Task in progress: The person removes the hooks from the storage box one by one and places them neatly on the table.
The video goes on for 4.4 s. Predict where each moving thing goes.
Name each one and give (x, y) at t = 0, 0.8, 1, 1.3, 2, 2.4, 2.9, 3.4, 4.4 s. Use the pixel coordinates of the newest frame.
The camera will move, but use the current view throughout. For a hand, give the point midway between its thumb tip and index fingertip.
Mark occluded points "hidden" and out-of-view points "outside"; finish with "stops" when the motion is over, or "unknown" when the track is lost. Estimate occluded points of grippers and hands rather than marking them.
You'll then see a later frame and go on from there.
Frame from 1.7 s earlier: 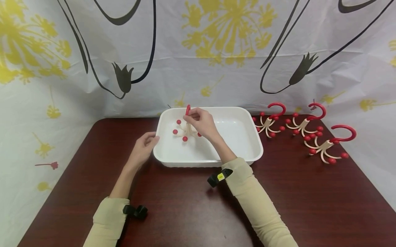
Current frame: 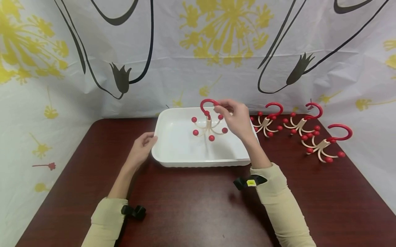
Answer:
beige multi-arm hanger with red hook and ball tips: (209, 123) (237, 120) (243, 120) (255, 120) (275, 125) (281, 132) (281, 139) (279, 142) (281, 143)
right hand: (219, 106) (250, 102) (259, 102) (270, 103) (294, 112) (300, 119) (300, 128) (299, 132) (303, 130)

